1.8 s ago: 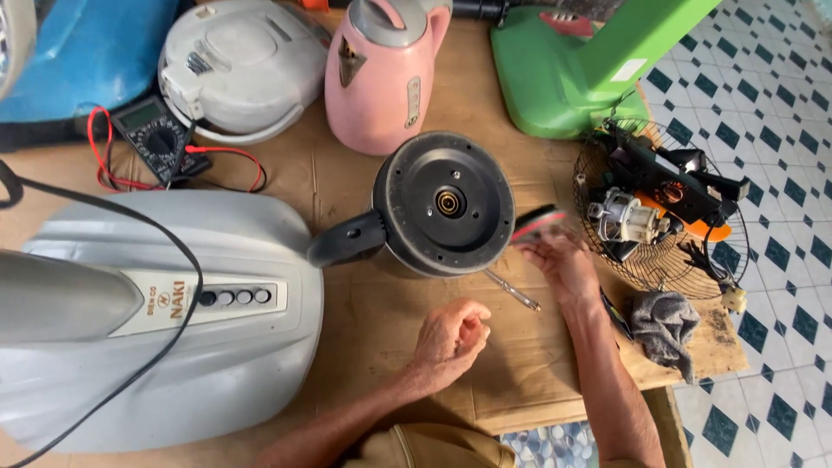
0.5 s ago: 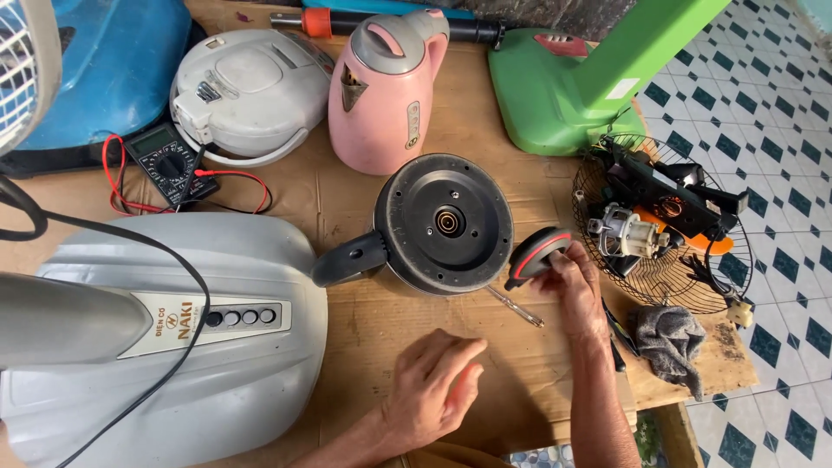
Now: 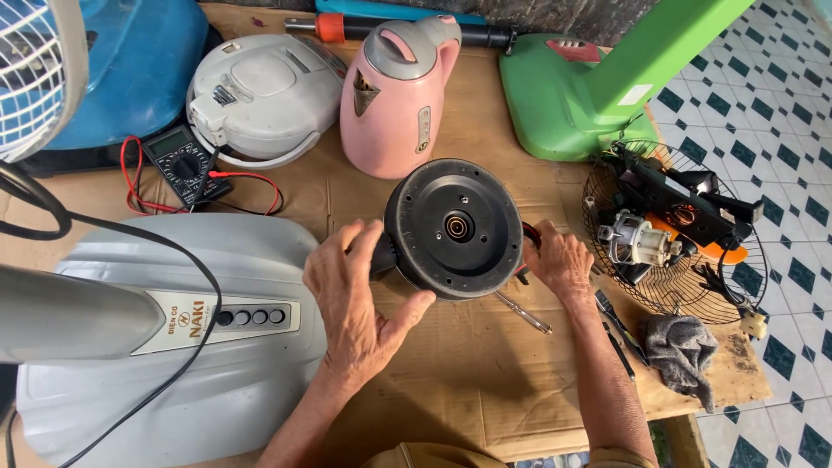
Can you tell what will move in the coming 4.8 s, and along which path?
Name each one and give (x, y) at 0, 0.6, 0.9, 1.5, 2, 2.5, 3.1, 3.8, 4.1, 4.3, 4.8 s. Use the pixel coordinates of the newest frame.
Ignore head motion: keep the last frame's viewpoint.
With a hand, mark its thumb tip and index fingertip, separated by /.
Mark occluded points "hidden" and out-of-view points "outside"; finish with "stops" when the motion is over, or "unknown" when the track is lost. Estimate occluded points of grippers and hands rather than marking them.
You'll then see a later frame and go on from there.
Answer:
steel kettle with black base and handle: (449, 231) (455, 252) (460, 272) (455, 277) (458, 275) (461, 278) (459, 276) (457, 265) (463, 272) stops
left hand: (429, 293)/(377, 226) (438, 320)/(394, 246) (447, 343)/(409, 266) (439, 343)/(412, 274) (442, 344)/(411, 273) (446, 347)/(418, 278) (446, 346)/(413, 277) (438, 335)/(407, 263) (446, 345)/(413, 271) (451, 346)/(417, 274) (453, 347)/(422, 272)
right hand: (526, 238)/(539, 237) (545, 237)/(554, 227) (505, 255)/(505, 245) (493, 239)/(494, 248) (493, 240)/(492, 237) (479, 250)/(473, 194) (482, 246)/(463, 199) (470, 233)/(455, 192) (485, 244)/(470, 193) (484, 242)/(470, 196) (544, 265)/(553, 231)

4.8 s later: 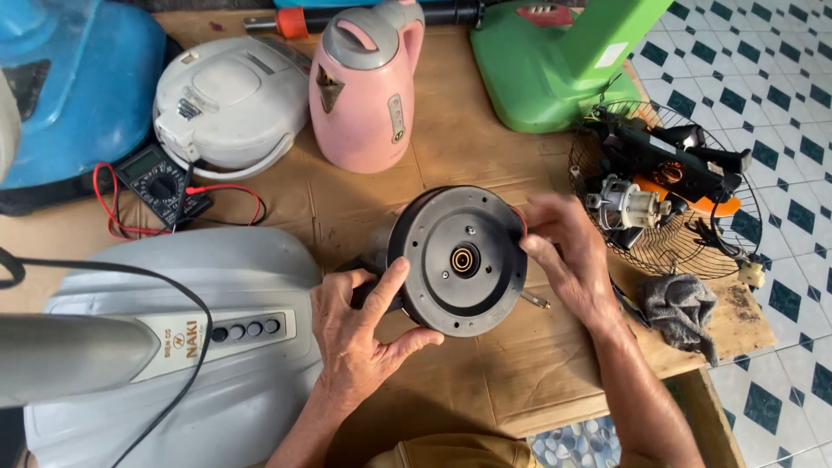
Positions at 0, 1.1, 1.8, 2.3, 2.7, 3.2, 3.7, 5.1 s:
thin clear-handled screwdriver: (534, 299) hidden (554, 266) (583, 231) (574, 240) (550, 242) (550, 247) (521, 240)
left hand: (442, 337)/(401, 267) (434, 328)/(384, 261) (437, 330)/(390, 265) (436, 331)/(389, 265) (437, 336)/(391, 268) (440, 339)/(399, 272) stops
right hand: (525, 244)/(532, 207) (546, 277)/(524, 282) (541, 289)/(547, 257) (576, 260)/(587, 242) (590, 266)/(587, 240) (583, 255)/(572, 236) (580, 259)/(570, 240) (563, 267)/(550, 246)

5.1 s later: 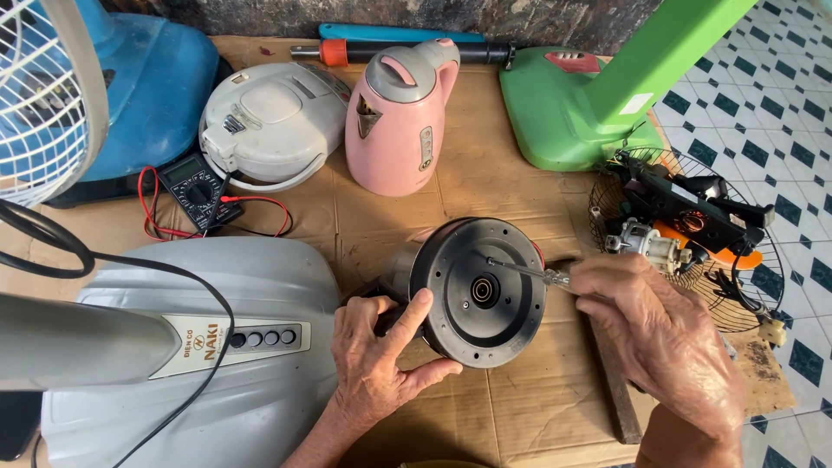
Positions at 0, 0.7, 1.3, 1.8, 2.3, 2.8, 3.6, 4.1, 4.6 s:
thin clear-handled screwdriver: (549, 276) (548, 279) (549, 276) (548, 269) (549, 274) (548, 276) (549, 266) (550, 258) (560, 265)
left hand: (459, 366)/(424, 295) (464, 366)/(431, 298) (466, 367)/(433, 302) (469, 365)/(434, 299) (474, 368)/(440, 302) (469, 366)/(436, 299) (468, 359)/(432, 292) (466, 356)/(430, 293) (476, 365)/(449, 300)
right hand: (587, 306)/(576, 284) (569, 309)/(577, 291) (593, 275)/(586, 275) (561, 275)/(594, 264) (571, 269)/(595, 273) (625, 262)/(595, 284) (558, 276)/(598, 268) (563, 263)/(605, 261) (575, 272)/(596, 245)

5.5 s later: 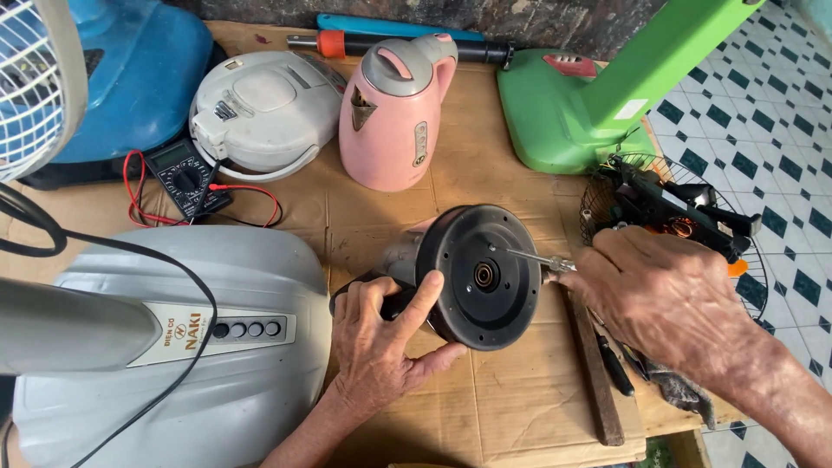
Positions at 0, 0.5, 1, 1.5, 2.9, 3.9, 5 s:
steel kettle with black base and handle: (468, 274) (453, 254) (438, 256) (438, 266) (368, 254) stops
thin clear-handled screwdriver: (546, 261) (530, 259) hidden hidden (467, 235) (475, 249) (481, 249)
left hand: (467, 344)/(436, 280) (436, 319)/(404, 250) (407, 308)/(384, 253) (412, 306)/(405, 254) (383, 318)/(384, 254) (411, 321)/(409, 273) (412, 320)/(412, 274)
right hand: (561, 273)/(611, 283) (559, 274)/(558, 272) (507, 323)/(509, 325) (473, 326)/(486, 321) (455, 255)/(451, 255) (459, 246)/(450, 265) (453, 255)/(452, 254)

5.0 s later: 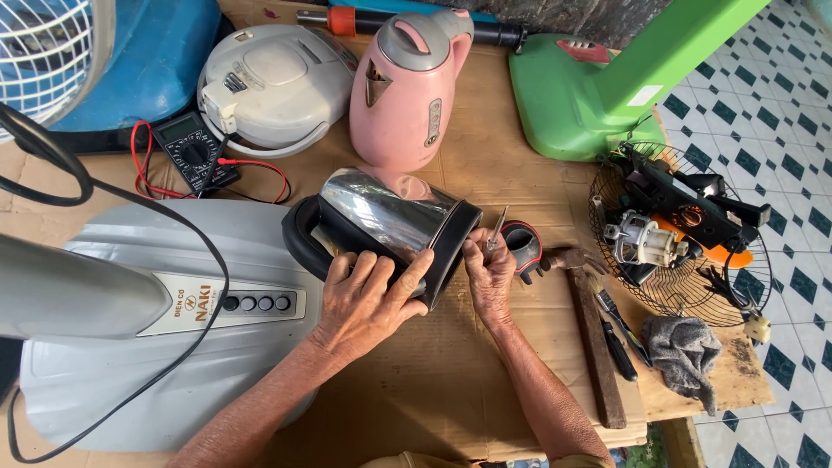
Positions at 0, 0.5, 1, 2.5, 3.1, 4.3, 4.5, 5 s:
thin clear-handled screwdriver: (495, 234) (498, 235) (479, 249) (502, 230) (489, 235) (496, 236) (490, 234) (530, 237)
left hand: (430, 301)/(434, 253) (427, 305)/(435, 256) (429, 304)/(436, 257) (432, 303)/(438, 258) (432, 303)/(438, 257) (431, 305)/(436, 262) (432, 306)/(436, 260) (409, 294)/(391, 229)
right hand: (467, 239)/(466, 239) (459, 242)/(468, 239) (462, 247)/(470, 245) (488, 234)/(471, 250) (468, 238)/(467, 241) (468, 239)/(469, 242) (469, 239)/(469, 245) (499, 245)/(494, 248)

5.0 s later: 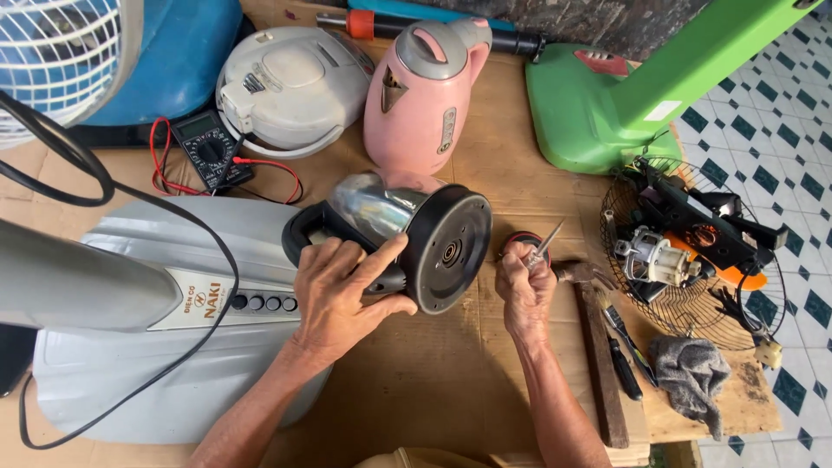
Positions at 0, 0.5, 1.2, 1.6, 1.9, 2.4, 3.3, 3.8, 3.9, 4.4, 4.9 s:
steel kettle with black base and handle: (410, 241) (441, 251) (442, 246) (444, 242) (443, 241) (442, 241) (445, 233) (447, 231) stops
thin clear-handled screwdriver: (541, 248) (515, 278) (490, 292) (507, 274) (520, 267) (501, 248) (502, 221) (492, 222) (488, 221) (550, 248) (543, 253)
left hand: (418, 301)/(404, 236) (422, 310)/(407, 230) (430, 299)/(413, 221) (433, 294)/(415, 216) (431, 293)/(412, 214) (431, 292)/(412, 211) (433, 282)/(415, 205) (432, 282)/(412, 203) (437, 280)/(414, 195) (431, 274)/(403, 199) (432, 273)/(404, 200)
right hand: (509, 255)/(505, 257) (500, 281)/(504, 273) (495, 270)/(499, 269) (490, 268)/(494, 262) (491, 264)/(493, 261) (494, 263)/(492, 259) (485, 253)/(503, 250) (491, 249)/(507, 250) (488, 245)/(507, 246) (586, 273)/(576, 253) (618, 267)/(566, 250)

